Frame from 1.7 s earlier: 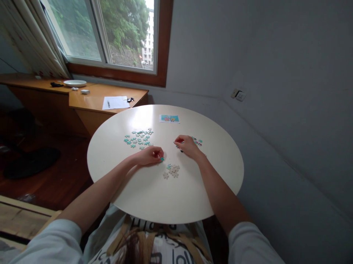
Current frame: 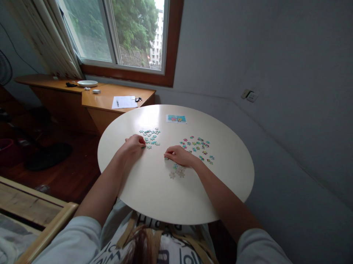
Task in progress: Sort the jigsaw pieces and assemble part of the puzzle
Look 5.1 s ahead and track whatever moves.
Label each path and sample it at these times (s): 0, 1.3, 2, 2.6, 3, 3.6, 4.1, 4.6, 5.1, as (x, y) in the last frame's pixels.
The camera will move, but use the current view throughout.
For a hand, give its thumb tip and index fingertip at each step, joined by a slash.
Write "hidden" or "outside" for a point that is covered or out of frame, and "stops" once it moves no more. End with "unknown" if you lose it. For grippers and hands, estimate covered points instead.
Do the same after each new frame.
pale green patterned jigsaw piece: (166, 158) (216, 146) stops
light blue patterned jigsaw piece: (175, 167) (175, 167) (175, 167) (176, 166) (175, 163) (169, 147) (169, 146) (193, 138) (193, 138)
left hand: (146, 145)/(145, 146) (168, 150)/(166, 151) (174, 167)/(176, 166) (174, 168)/(177, 166) (173, 166)/(174, 165) (168, 145)/(166, 145) (168, 146)/(166, 146) stops
right hand: (165, 155)/(165, 159) (215, 144)/(213, 144) (216, 148)/(217, 148) (216, 145)/(217, 144) (211, 141)/(212, 142) (170, 147)/(173, 152) (169, 145)/(170, 150) (194, 136)/(193, 140) (194, 138)/(194, 141)

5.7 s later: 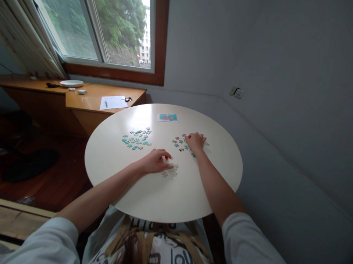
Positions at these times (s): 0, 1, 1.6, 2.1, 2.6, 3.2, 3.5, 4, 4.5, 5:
pink jigsaw piece: (169, 166) (168, 161) (164, 149) (162, 146) (162, 147) (201, 132) (205, 138) stops
teal green jigsaw piece: hidden hidden (166, 162) (166, 162) (166, 162) (166, 162) (166, 162) (167, 162) (168, 160) (160, 145)
left hand: (171, 167)/(172, 161) (168, 162)/(167, 162) (164, 151)/(163, 150) (165, 151)/(164, 148) (162, 149)/(160, 142) (162, 147)/(160, 144) (162, 146)/(161, 145) (168, 165)/(169, 161) (167, 159)/(168, 162) (160, 145)/(160, 149)
right hand: (186, 136)/(187, 139) (186, 135)/(187, 139) (169, 138)/(170, 141) (159, 147)/(162, 146) (159, 147)/(160, 148) (201, 130)/(202, 132) (206, 138)/(207, 139) (207, 137)/(206, 137) (203, 135)/(201, 135) (162, 144)/(160, 145)

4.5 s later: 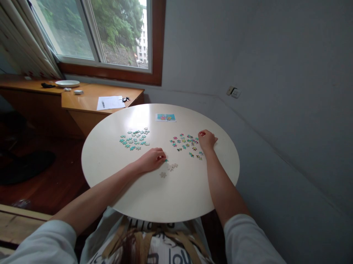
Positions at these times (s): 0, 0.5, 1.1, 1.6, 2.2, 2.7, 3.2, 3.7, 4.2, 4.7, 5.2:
teal green jigsaw piece: (166, 160) (159, 145) (159, 146) (159, 147) (142, 134) (148, 136) (149, 138) hidden hidden hidden hidden
turquoise jigsaw piece: hidden (170, 168) (170, 168) (170, 168) (170, 168) (170, 168) (170, 168) (166, 166) (165, 165) (162, 163) (165, 142)
left hand: (165, 159)/(166, 162) (159, 145)/(158, 149) (162, 146)/(158, 148) (162, 145)/(156, 149) (143, 134)/(141, 135) (151, 137)/(148, 138) (149, 137)/(150, 138) (154, 137)/(154, 138) (155, 137)/(154, 138) (154, 138)/(154, 139) (165, 143)/(165, 145)
right hand: (201, 135)/(199, 134) (160, 144)/(159, 145) (157, 147)/(157, 146) (155, 147)/(158, 147) (164, 148)/(163, 148) (174, 167)/(170, 162) (171, 163)/(170, 161) (169, 169)/(166, 166) (168, 169)/(165, 163) (163, 164)/(163, 163) (169, 141)/(168, 144)

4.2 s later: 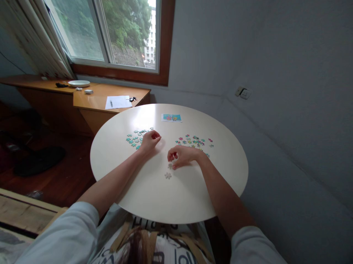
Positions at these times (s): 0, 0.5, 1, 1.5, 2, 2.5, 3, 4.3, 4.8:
turquoise jigsaw piece: (170, 166) (167, 163) (170, 142) (170, 142) (169, 140) (169, 141) (156, 131) (157, 140) (158, 140)
left hand: (161, 137)/(159, 138) (160, 138)/(159, 139) (171, 143)/(170, 146) (170, 143)/(167, 146) (169, 141)/(166, 145) (170, 142)/(167, 145) (154, 132)/(153, 134) (155, 139)/(155, 141) (155, 140)/(155, 143)
right hand: (173, 169)/(170, 163) (168, 165)/(168, 163) (174, 142)/(173, 144) (174, 141)/(171, 142) (172, 140)/(171, 141) (168, 140)/(170, 143) (173, 141)/(174, 144) (176, 163)/(175, 160) (175, 164)/(175, 160)

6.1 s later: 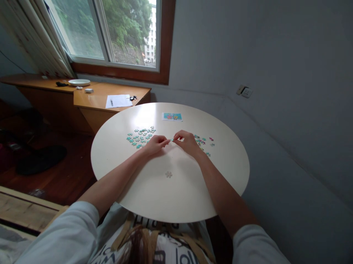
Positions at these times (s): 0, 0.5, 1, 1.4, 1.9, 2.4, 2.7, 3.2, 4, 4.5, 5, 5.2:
dark green patterned jigsaw piece: (173, 140) (170, 139) (169, 140) (176, 135) (209, 142) (209, 145) stops
teal jigsaw piece: (169, 174) (169, 174) (169, 174) (169, 174) (169, 174) (169, 174) (169, 174) (169, 174) (167, 173) (164, 165) (168, 141) (168, 141)
right hand: (174, 140)/(175, 141) (173, 139)/(172, 139) (170, 138)/(171, 141) (175, 133)/(177, 136) (208, 141)/(208, 142) (208, 145)/(207, 146) (206, 146)/(207, 144) (178, 154)/(179, 152) (169, 175)/(168, 173) (165, 168)/(166, 165) (169, 143)/(170, 144) (169, 142)/(168, 145)

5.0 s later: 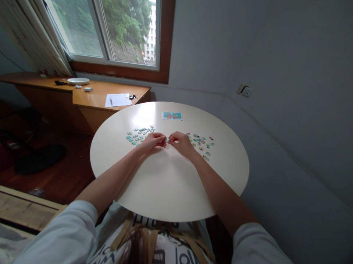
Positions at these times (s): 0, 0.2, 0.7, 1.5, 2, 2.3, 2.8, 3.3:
teal jigsaw piece: (168, 140) (167, 140) (168, 139) (188, 138) (189, 154) (189, 152) (189, 152) hidden
left hand: (168, 137)/(165, 140) (168, 139)/(166, 140) (168, 140)/(166, 138) (168, 133)/(164, 135) (166, 129)/(163, 133) (166, 128)/(163, 135) (168, 131)/(159, 128) (169, 111)/(177, 113)
right hand: (169, 142)/(169, 143) (168, 141)/(168, 144) (169, 137)/(168, 136) (186, 138)/(187, 139) (189, 154)/(190, 153) (184, 144)/(188, 147) (177, 126)/(184, 130) (164, 109)/(162, 107)

